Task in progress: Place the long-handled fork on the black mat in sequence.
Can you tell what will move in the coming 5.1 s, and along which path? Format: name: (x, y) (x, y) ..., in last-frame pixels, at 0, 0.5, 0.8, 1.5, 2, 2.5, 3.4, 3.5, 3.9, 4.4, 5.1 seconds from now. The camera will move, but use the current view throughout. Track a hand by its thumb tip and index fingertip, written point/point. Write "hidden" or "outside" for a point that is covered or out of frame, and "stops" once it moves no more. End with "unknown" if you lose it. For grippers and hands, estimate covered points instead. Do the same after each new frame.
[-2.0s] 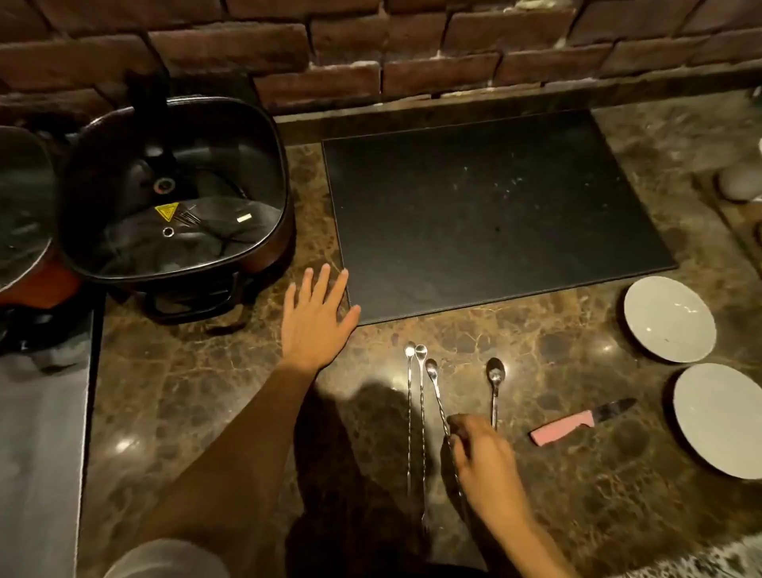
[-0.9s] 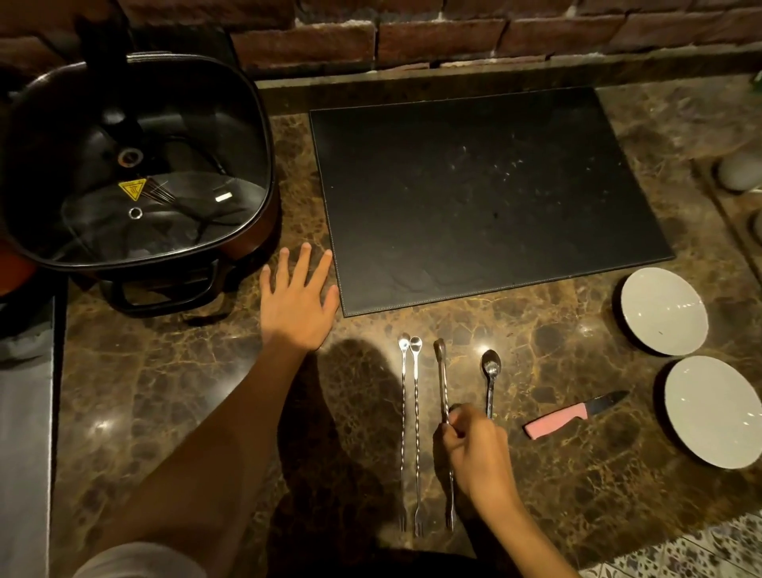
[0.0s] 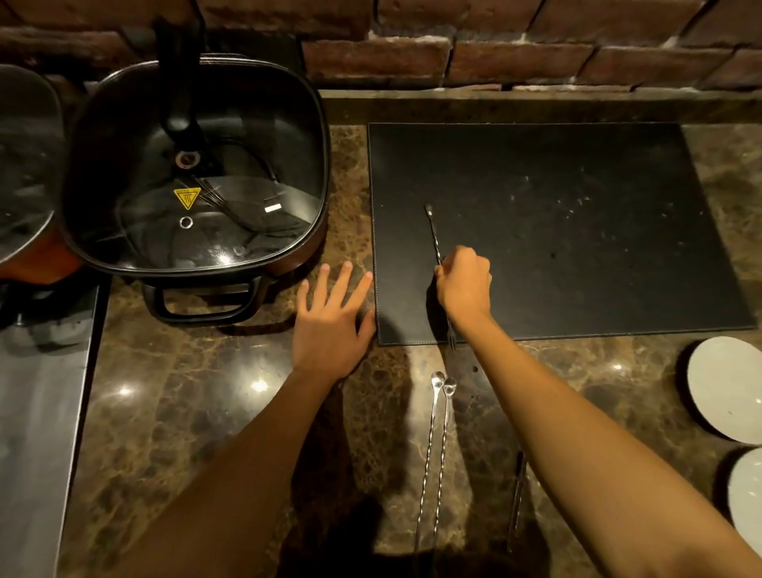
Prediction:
long twisted-handle fork: (442, 470) (442, 470) (442, 470) (444, 473) (423, 283) (416, 275) stops
long twisted-handle fork: (427, 465) (427, 465) (427, 465) (427, 465) (427, 465) (427, 465) (426, 473) (425, 476) (426, 475) (409, 291) (391, 276)
right hand: (444, 264)/(448, 268) (456, 291)/(454, 299) (453, 447)/(449, 452) (452, 468)/(444, 469) (433, 262)/(426, 266) (424, 259)/(423, 257) (432, 456)/(430, 469) (433, 457)/(430, 472) (441, 470)/(427, 471) (420, 279)/(409, 283) (399, 254)/(397, 256)

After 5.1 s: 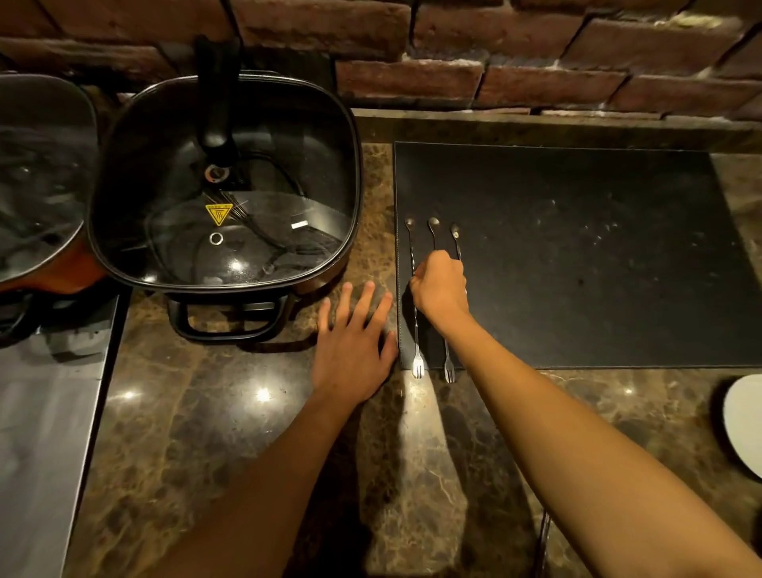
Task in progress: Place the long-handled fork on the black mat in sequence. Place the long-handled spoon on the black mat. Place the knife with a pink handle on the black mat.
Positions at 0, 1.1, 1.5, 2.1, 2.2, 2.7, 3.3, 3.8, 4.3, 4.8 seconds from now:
long-handled metal spoon: hidden (551, 514) (563, 471) (538, 292) (533, 287) stops
knife with pink handle: (657, 538) (657, 538) (657, 538) (657, 538) (657, 538) (657, 538) (666, 544) (653, 522) (642, 489) (659, 330)
left hand: (388, 332)/(381, 295) (383, 328)/(379, 293) (384, 330)/(379, 294) (384, 332)/(379, 292) (386, 332)/(380, 294) (385, 333)/(380, 294) (486, 361)/(477, 312) (612, 433)/(608, 384) (604, 429)/(599, 384) (601, 432)/(603, 383)
right hand: (423, 275)/(421, 277) (547, 505)/(552, 512) (553, 464)/(560, 470) (535, 280)/(541, 279) (527, 276)/(535, 275) (530, 273)/(542, 278) (689, 505)/(680, 516) (631, 541)/(626, 508) (648, 520)/(652, 503) (659, 341)/(661, 341)

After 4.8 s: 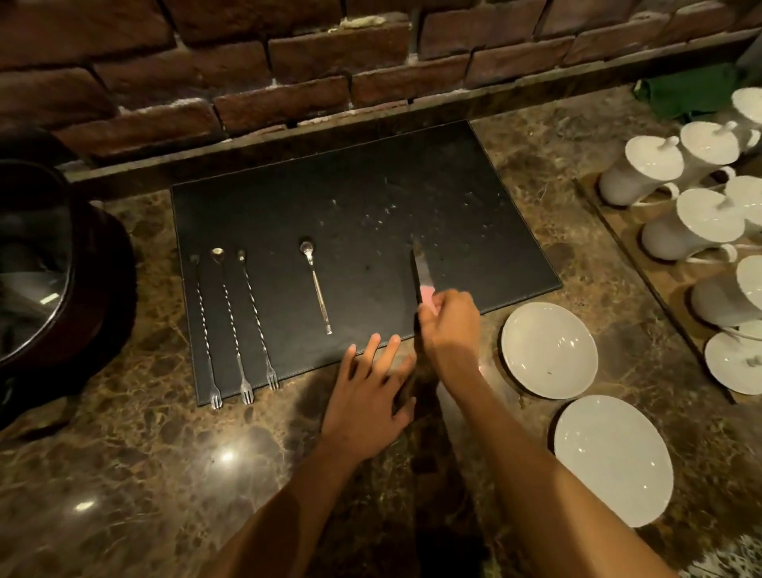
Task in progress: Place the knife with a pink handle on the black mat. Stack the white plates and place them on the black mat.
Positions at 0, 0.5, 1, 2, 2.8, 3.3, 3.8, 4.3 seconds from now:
knife with pink handle: (427, 292) (385, 260) stops
larger white plate: (614, 459) (614, 459) (614, 459) (614, 459) (618, 458) (566, 350) (551, 349) (549, 332)
left hand: (411, 399)/(407, 353) (411, 393)/(407, 355) (409, 393)/(406, 355) (534, 434)/(529, 418) (563, 477)/(578, 459) (510, 369)/(528, 353) (502, 365)/(519, 351) (504, 349)/(526, 345)
right hand: (425, 302)/(433, 301) (384, 266)/(396, 265) (402, 267)/(411, 273) (674, 410)/(659, 410) (643, 423)/(658, 437) (594, 321)/(597, 328) (583, 325)/(579, 332) (583, 310)/(579, 325)

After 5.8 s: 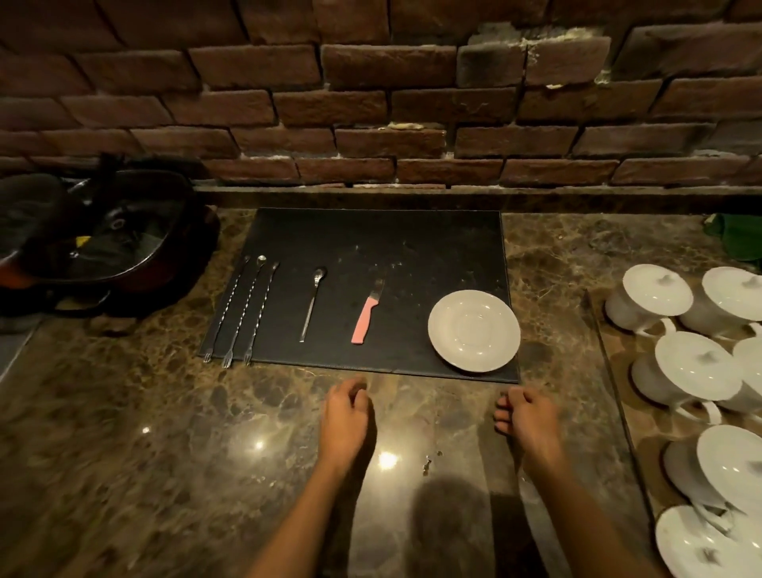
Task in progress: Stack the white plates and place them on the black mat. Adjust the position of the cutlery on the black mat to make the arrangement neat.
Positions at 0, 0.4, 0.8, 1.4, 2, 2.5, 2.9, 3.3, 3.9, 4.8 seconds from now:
left hand: (360, 394)/(364, 382) (214, 391)/(202, 360) (176, 356)/(185, 328) (202, 332)/(213, 302) stops
right hand: (510, 392)/(498, 396) (419, 422)/(406, 421) (308, 416)/(293, 414) (249, 352)/(237, 353) (254, 304)/(257, 308) (259, 307)/(263, 312) (262, 306)/(255, 310) (259, 289)/(251, 296) (270, 304)/(267, 308) (262, 297)/(268, 300)

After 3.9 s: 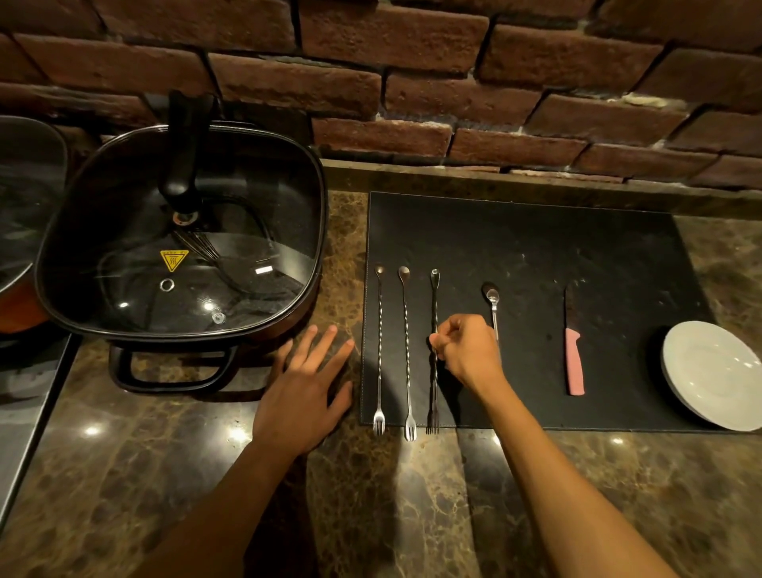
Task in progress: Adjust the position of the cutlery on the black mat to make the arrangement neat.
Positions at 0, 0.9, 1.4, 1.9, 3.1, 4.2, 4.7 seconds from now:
right hand: (439, 338)/(439, 346) (434, 332)/(441, 336) (379, 332)/(382, 337) (386, 334)/(385, 346) (385, 331)/(384, 336) (381, 329)/(383, 336) (379, 327)/(382, 338)

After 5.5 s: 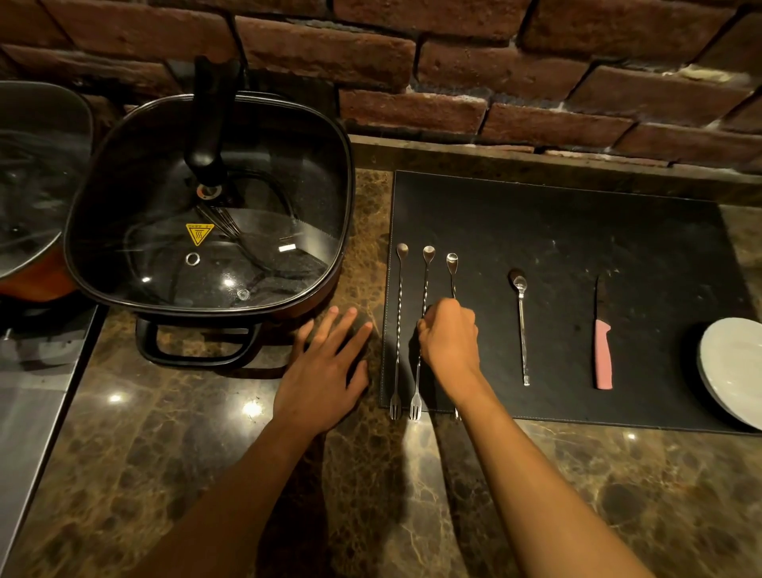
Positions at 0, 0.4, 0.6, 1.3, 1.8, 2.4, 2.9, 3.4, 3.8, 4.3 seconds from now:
long twisted-handle fork: (456, 334) (456, 334) (456, 334) (456, 334) (455, 334) (440, 330) stops
left hand: (360, 361)/(363, 322) (360, 361)/(362, 322) (359, 361)/(362, 322) (360, 362)/(362, 322) (359, 362)/(362, 322) (361, 362)/(362, 323) (361, 362)/(362, 323) (360, 362)/(361, 322) (359, 361)/(362, 322) (419, 388)/(425, 347)
right hand: (427, 319)/(430, 322) (421, 314)/(428, 317) (422, 315)/(426, 318) (422, 313)/(426, 320) (459, 321)/(462, 328) (444, 319)/(446, 323) (442, 316)/(446, 320) (440, 312)/(445, 322) (461, 317)/(457, 328) (567, 354)/(555, 359)

